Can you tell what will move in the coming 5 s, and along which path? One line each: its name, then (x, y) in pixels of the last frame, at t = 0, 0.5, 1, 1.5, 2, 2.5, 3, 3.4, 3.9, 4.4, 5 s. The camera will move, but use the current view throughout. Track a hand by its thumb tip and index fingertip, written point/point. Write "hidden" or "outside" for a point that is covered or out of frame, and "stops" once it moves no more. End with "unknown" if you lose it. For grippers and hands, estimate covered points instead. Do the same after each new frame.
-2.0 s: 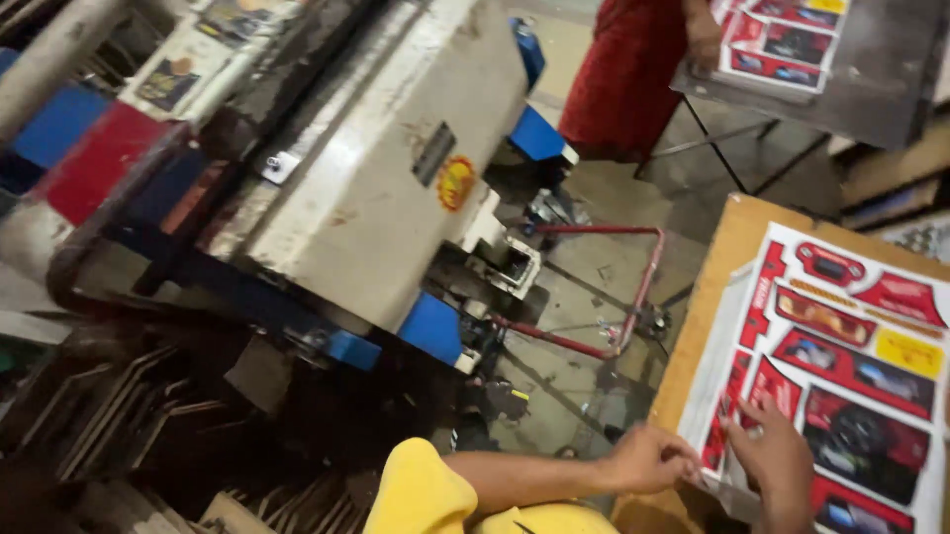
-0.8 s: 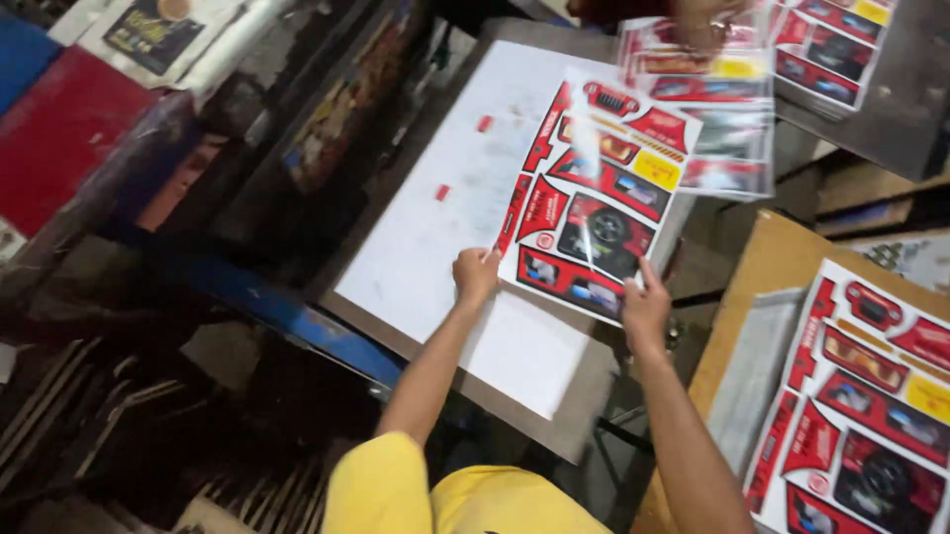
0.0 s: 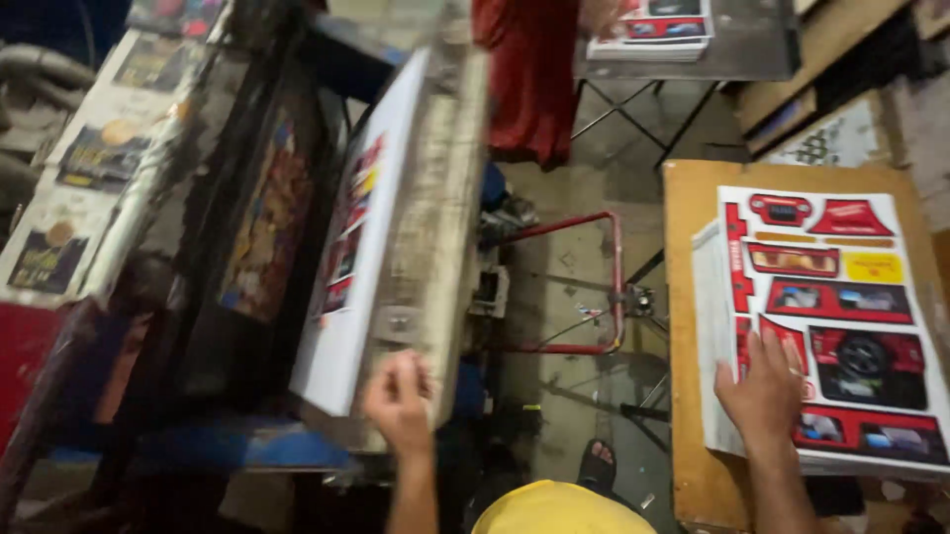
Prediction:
red printed sticker sheet: (824, 319) (785, 301) (780, 326) (604, 211) (486, 215) (639, 23) stops
red printed sticker sheet: hidden hidden hidden (814, 302) (814, 302) (814, 302) (800, 306) (792, 320) (585, 196) (474, 225) hidden
left hand: (403, 359)/(415, 356) (721, 414)/(728, 415) (780, 390)/(777, 400) (492, 321)/(505, 328) (389, 281)/(384, 288) (423, 352)/(438, 352) (756, 430)/(753, 404) (805, 385)/(807, 359) (518, 326)/(527, 336) (389, 286)/(393, 293) (531, 367)/(537, 364)
right hand: (717, 355)/(743, 324) (733, 389)/(747, 355) (879, 443)/(926, 430) (660, 312)/(664, 276) (490, 269)/(492, 242) (729, 345)/(763, 309) (753, 381)/(772, 353) (885, 432)/(932, 413) (678, 323)/(672, 292) (500, 289)/(504, 260) (747, 373)/(784, 342)

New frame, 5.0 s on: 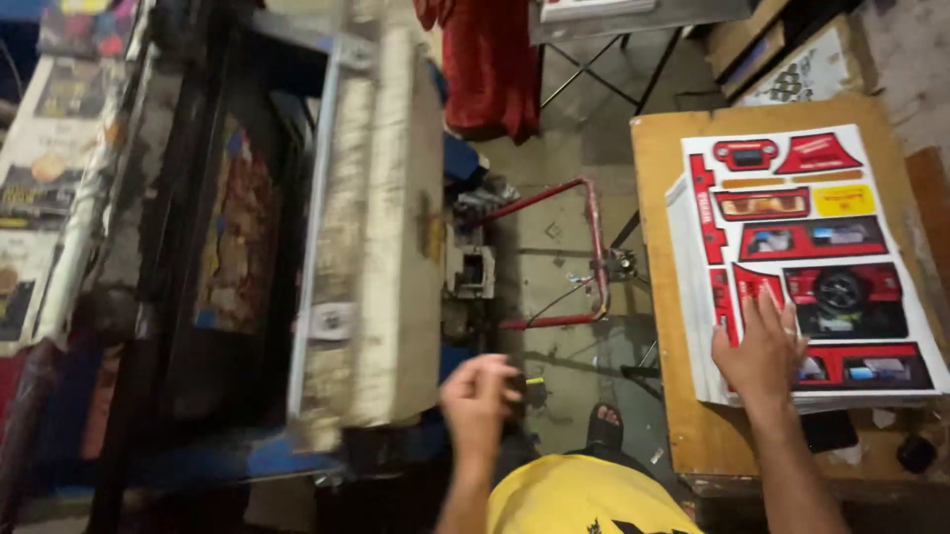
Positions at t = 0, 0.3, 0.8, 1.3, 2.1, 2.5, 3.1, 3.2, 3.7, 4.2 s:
red printed sticker sheet: (802, 264) (802, 264) (755, 238) (643, 255) (420, 222) hidden hidden hidden hidden (579, 13)
red printed sticker sheet: hidden hidden hidden (789, 250) (789, 250) (789, 250) (758, 237) (758, 240) (666, 248) (450, 207)
left hand: (496, 363)/(503, 358) (673, 389)/(676, 388) (738, 322)/(742, 331) (586, 323)/(591, 308) (346, 313)/(333, 322) (547, 372)/(551, 367) (716, 332)/(728, 338) (747, 330)/(753, 322) (627, 321)/(636, 308) (372, 280)/(374, 286)
right hand: (718, 332)/(749, 296) (715, 347)/(735, 313) (806, 329)/(831, 308) (717, 322)/(703, 303) (484, 253)/(466, 230) (715, 347)/(746, 300) (739, 325)/(746, 289) (796, 327)/(825, 295) (738, 313)/(713, 304) (472, 265)/(478, 234)

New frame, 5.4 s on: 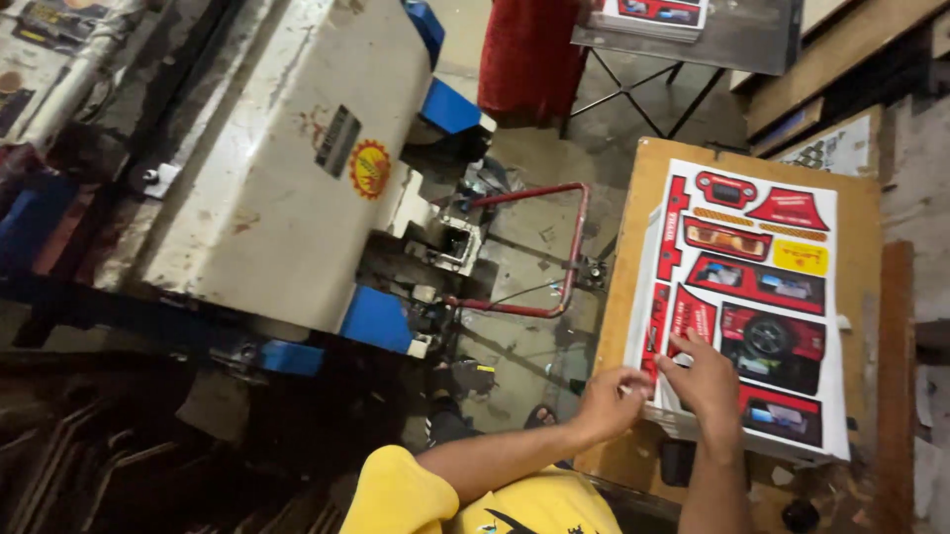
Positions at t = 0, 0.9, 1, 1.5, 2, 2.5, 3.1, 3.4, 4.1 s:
red printed sticker sheet: (745, 304) (587, 177) (536, 162) (453, 194) hidden hidden hidden outside outside
red printed sticker sheet: hidden (760, 291) (760, 291) (760, 291) (760, 291) (736, 290) (698, 269) (559, 161) (409, 196)
left hand: (650, 393)/(655, 390) (464, 274)/(472, 280) (408, 249)/(420, 258) (347, 243)/(343, 253) (444, 301)/(451, 305) (640, 359)/(651, 360) (627, 317)/(641, 294) (432, 254)/(446, 261) (324, 254)/(307, 261)
right hand: (657, 360)/(677, 335) (605, 290)/(613, 262) (542, 257)/(543, 234) (448, 247)/(453, 222) (633, 342)/(672, 306) (650, 337)/(671, 316) (719, 366)/(708, 355) (577, 259)/(577, 232) (453, 239)/(450, 213)

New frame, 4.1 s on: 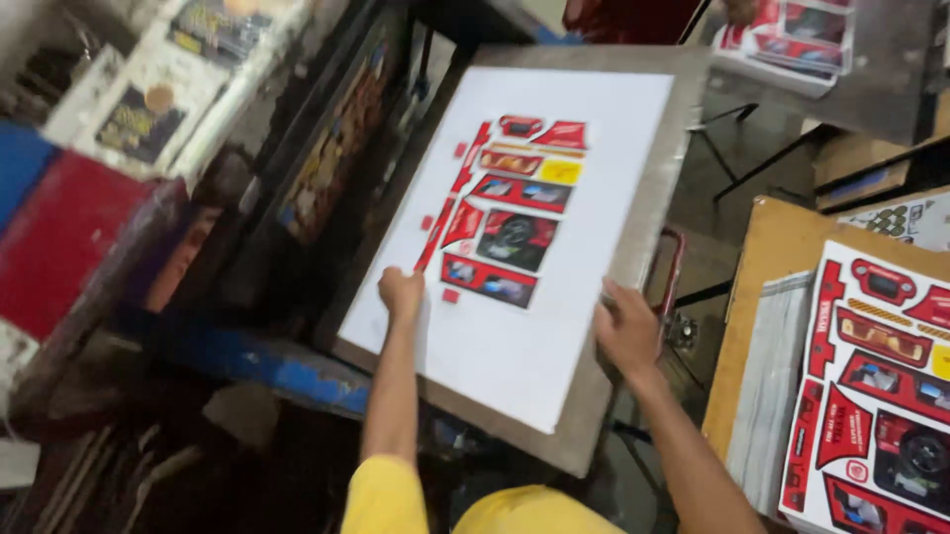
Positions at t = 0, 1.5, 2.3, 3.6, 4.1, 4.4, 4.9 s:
red printed sticker sheet: (505, 211) hidden (783, 25) (783, 25) (783, 25) (783, 25) hidden
red printed sticker sheet: (879, 393) (793, 352) (532, 211) hidden hidden (803, 35) (803, 35)
red printed sticker sheet: hidden (876, 394) (876, 394) (814, 393) (796, 328) (598, 182) (523, 196)
left hand: (421, 269)/(400, 272) (861, 503)/(871, 477) (435, 252)/(428, 260) (878, 526)/(874, 508) (794, 464)/(793, 449) (509, 273)/(514, 284) (424, 246)/(409, 250)
right hand: (603, 307)/(607, 278) (856, 497)/(835, 474) (546, 293)/(551, 268) (892, 515)/(927, 490) (832, 469)/(808, 446) (653, 296)/(656, 271) (579, 293)/(585, 265)

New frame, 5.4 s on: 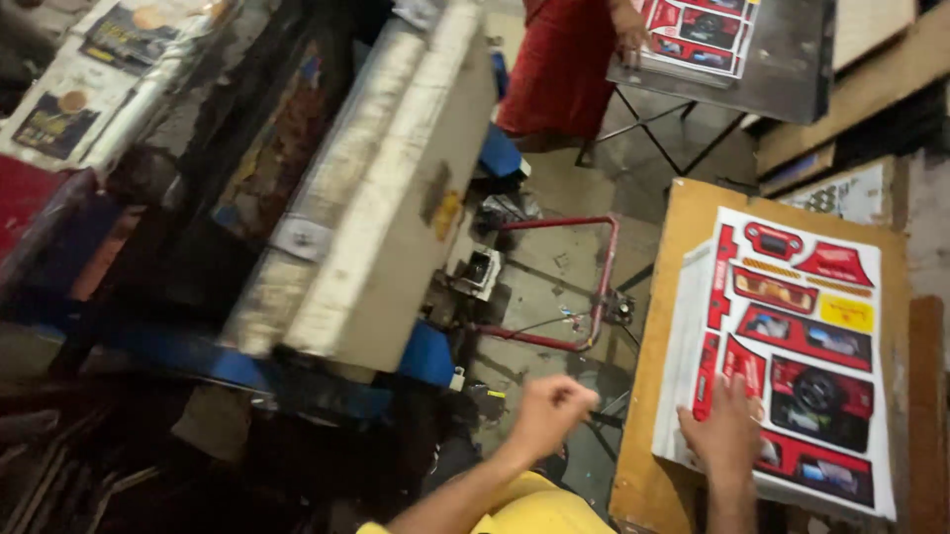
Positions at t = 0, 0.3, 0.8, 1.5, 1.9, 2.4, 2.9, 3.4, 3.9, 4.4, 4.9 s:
red printed sticker sheet: (794, 356) (794, 358) (779, 361) (515, 193) (467, 209) hidden hidden hidden (688, 59) stops
red printed sticker sheet: hidden hidden hidden (780, 350) (780, 350) (780, 350) (780, 350) (771, 361) (552, 189) (466, 219) hidden
left hand: (589, 394)/(588, 400) (685, 452)/(690, 455) (750, 429)/(756, 419) (419, 251)/(417, 264) (380, 249)/(371, 262) (561, 467)/(621, 430) (698, 431)/(684, 449) (737, 408)/(744, 393) (456, 276)/(462, 290) (380, 269)/(372, 280) (526, 373)/(528, 379)
right hand: (681, 412)/(721, 375) (703, 410)/(724, 385) (828, 479)/(872, 477) (528, 278)/(537, 255) (484, 280)/(489, 251) (696, 389)/(736, 362) (701, 413)/(730, 385) (815, 475)/(853, 474) (580, 302)/(590, 268) (491, 278)/(506, 243) (695, 421)/(745, 391)

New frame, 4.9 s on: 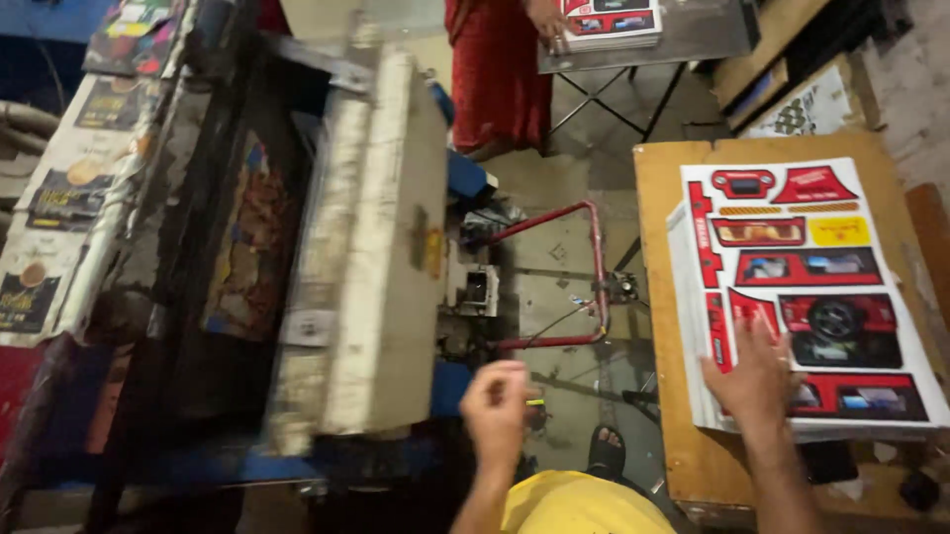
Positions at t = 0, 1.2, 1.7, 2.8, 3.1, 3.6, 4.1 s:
red printed sticker sheet: (802, 289) (627, 233) (426, 226) hidden hidden hidden (501, 64)
red printed sticker sheet: hidden (770, 263) (770, 263) (770, 263) (779, 278) (688, 252) (465, 220)
left hand: (517, 373)/(520, 378) (595, 326)/(611, 330) (354, 297)/(356, 299) (693, 380)/(699, 379) (737, 351)/(747, 354) (667, 325)/(666, 298) (389, 289)/(391, 295)
right hand: (702, 360)/(740, 314) (721, 326)/(704, 314) (457, 293)/(462, 264) (706, 348)/(722, 320) (762, 337)/(778, 305) (764, 339)/(743, 336) (496, 269)/(501, 243)

